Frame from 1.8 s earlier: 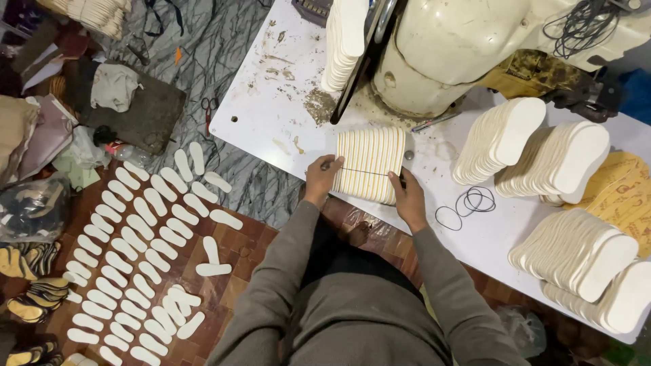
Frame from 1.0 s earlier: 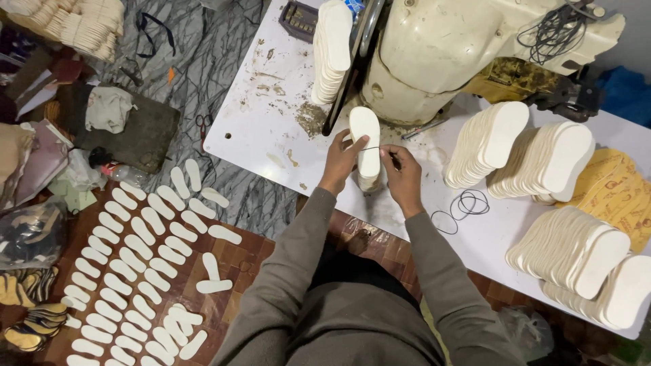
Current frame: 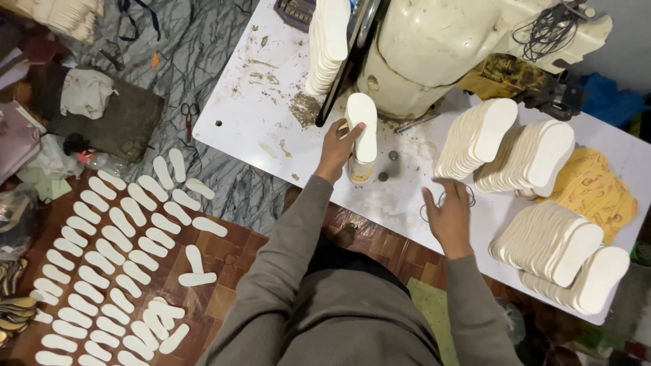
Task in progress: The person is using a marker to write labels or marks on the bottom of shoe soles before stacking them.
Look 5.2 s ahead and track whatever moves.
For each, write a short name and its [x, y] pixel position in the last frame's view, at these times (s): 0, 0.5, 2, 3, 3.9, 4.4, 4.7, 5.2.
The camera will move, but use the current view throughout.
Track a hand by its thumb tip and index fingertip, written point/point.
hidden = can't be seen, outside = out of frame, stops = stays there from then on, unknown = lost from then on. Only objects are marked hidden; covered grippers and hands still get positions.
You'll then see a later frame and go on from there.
stack of white and yellow insoles: [361, 137] [348, 95] stops
silver marker pen: [415, 123] [415, 123] [403, 124] [367, 140] [368, 169] [380, 160] [393, 165] [373, 163]
pair of white, yellow-backed insoles: hidden [353, 114] [301, 131] [333, 136] [326, 129] [324, 128] [326, 131] [328, 139]
left hand: [366, 118]/[345, 119] [324, 136]/[327, 137] [287, 99]/[331, 104] [327, 98]/[364, 104] [321, 88]/[364, 97] [317, 86]/[362, 94] [321, 96]/[354, 93] [331, 108]/[338, 105]
right hand: [425, 190]/[435, 180] [349, 136]/[367, 114] [414, 127]/[414, 120] [341, 129]/[347, 123] [332, 136]/[341, 145] [349, 129]/[357, 140] [361, 131]/[371, 144] [334, 133]/[348, 142]

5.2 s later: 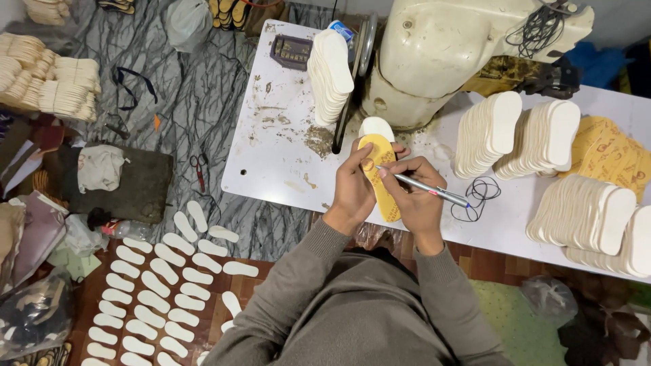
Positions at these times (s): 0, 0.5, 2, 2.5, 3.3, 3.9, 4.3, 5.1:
silver marker pen: [427, 189] [430, 185] [446, 190] [393, 165] [453, 165] [466, 180] [459, 168] [469, 172]
pair of white, yellow-backed insoles: [380, 177] [382, 176] [438, 168] [432, 178] stops
pair of white, yellow-backed insoles: hidden hidden hidden [383, 138] [403, 137] [409, 164] [405, 163] [403, 162]
left hand: [371, 146]/[375, 142] [370, 145]/[375, 141] [382, 148]/[387, 144] [357, 155]/[363, 153] [372, 130]/[371, 116] [374, 130]/[406, 121] [375, 125]/[412, 118] [374, 125]/[412, 116]
right hand: [380, 169]/[394, 173] [389, 164]/[402, 171] [437, 184]/[441, 178] [378, 156]/[388, 144] [429, 145]/[432, 146] [469, 153]/[421, 147] [409, 162]/[419, 159] [411, 165]/[425, 167]

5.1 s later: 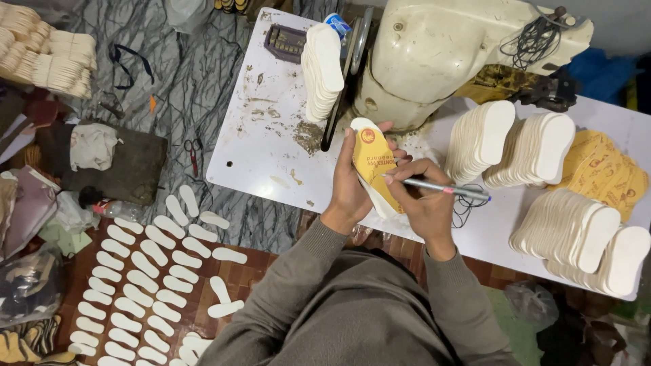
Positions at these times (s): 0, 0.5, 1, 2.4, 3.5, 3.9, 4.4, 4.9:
silver marker pen: [439, 188] [450, 180] [437, 192] [442, 203] [364, 209] [368, 170] [354, 186] [357, 198]
pair of white, yellow-backed insoles: [377, 171] [379, 168] [381, 167] [377, 173] [343, 172] [293, 164] [287, 163] [287, 163]
pair of white, yellow-backed insoles: hidden hidden hidden hidden hidden [360, 138] [321, 147] [314, 180]
left hand: [349, 130]/[390, 123] [336, 126]/[389, 116] [372, 139]/[373, 131] [344, 129]/[370, 128] [349, 174]/[341, 157] [290, 161]/[279, 153] [314, 139]/[315, 127] [280, 149]/[320, 143]
right hand: [383, 175]/[397, 179] [401, 167]/[413, 171] [389, 173]/[400, 177] [409, 172]/[401, 173] [343, 199]/[348, 190] [356, 160]/[365, 151] [323, 170]/[336, 173] [324, 182]/[334, 180]

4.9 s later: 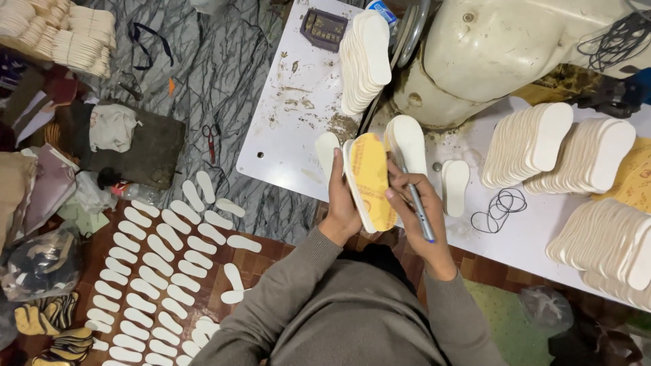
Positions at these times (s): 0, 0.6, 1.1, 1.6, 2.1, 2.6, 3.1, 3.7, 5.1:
silver marker pen: [418, 205] [440, 207] [452, 220] [452, 210] [467, 216] [449, 217] [456, 211] [419, 212] [415, 174]
pair of white, yellow-backed insoles: [370, 183] [389, 196] [392, 194] [392, 192] [393, 184] [393, 188] [393, 187] [388, 178] [294, 154]
left hand: [337, 149]/[375, 143] [375, 164]/[409, 150] [383, 164]/[420, 152] [380, 162]/[418, 149] [388, 153]/[398, 154] [392, 159]/[400, 150] [392, 160]/[400, 150] [361, 144]/[396, 143] [296, 166]/[275, 152]
right hand: [383, 186]/[392, 184] [397, 187]/[397, 184] [396, 199]/[412, 205] [403, 189]/[416, 196] [421, 192]/[433, 200] [401, 194]/[412, 203] [408, 187]/[418, 194] [392, 199]/[403, 184] [403, 165]/[414, 157]

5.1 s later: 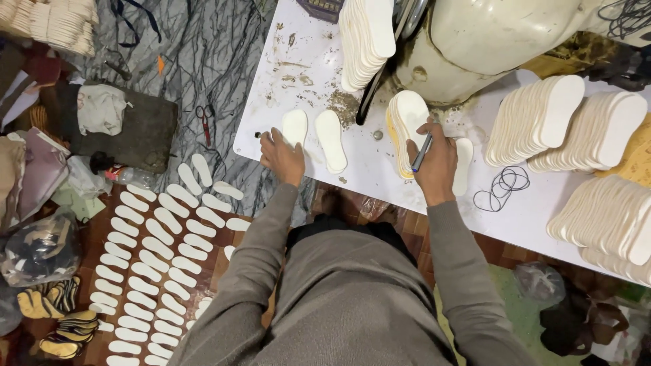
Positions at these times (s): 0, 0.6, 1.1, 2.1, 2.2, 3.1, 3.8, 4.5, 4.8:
silver marker pen: [422, 150] [424, 175] [453, 187] [469, 190] [473, 204] [588, 215] [560, 250] [572, 229] [477, 253]
pair of white, yellow-backed insoles: [412, 118] [378, 138] [383, 163] [403, 169] [409, 169] [467, 193] [490, 216] [480, 223] [443, 219]
left hand: [297, 145]/[275, 130] [352, 124]/[361, 108] [351, 122]/[398, 118] [386, 129]/[430, 123] [393, 126]/[438, 120] [452, 162]/[472, 149] [499, 198]/[463, 169] [473, 200]/[470, 175] [406, 195]/[435, 181]
right hand: [410, 141]/[421, 132] [401, 153]/[407, 157] [456, 161]/[430, 144] [411, 170]/[421, 174] [415, 181]/[422, 186] [529, 200]/[538, 202] [498, 229]/[513, 238] [521, 216]/[522, 216] [446, 249]/[459, 227]

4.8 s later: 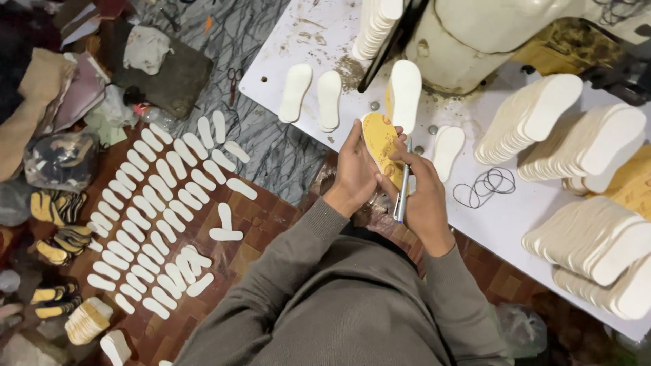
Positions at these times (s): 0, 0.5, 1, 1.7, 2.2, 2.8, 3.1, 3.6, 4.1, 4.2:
silver marker pen: [404, 183] [347, 161] [378, 100] [405, 88] [465, 121] [473, 120] [482, 115] [489, 121] [487, 127] [496, 132]
pair of white, yellow-backed insoles: [384, 150] [322, 146] [293, 90] [290, 84] stops
pair of white, yellow-backed insoles: hidden hidden [385, 69] [392, 58] [426, 82] [419, 105] [427, 96] [426, 83] [417, 82] [414, 86]
left hand: [357, 122]/[391, 122] [292, 120]/[317, 111] [290, 88]/[276, 78] [356, 46]/[351, 40] [387, 61]/[402, 55] [410, 54]/[448, 69] [424, 43]/[464, 57] [417, 30]/[462, 40] [393, 26]/[452, 37] [397, 32]/[448, 41]
right hand: [377, 174]/[393, 154] [320, 148]/[329, 139] [364, 92]/[373, 79] [389, 79]/[399, 69] [461, 91]/[460, 90] [472, 90]/[436, 100] [428, 91]/[443, 95] [442, 93]/[454, 102] [444, 96]/[454, 108] [453, 97]/[464, 108]

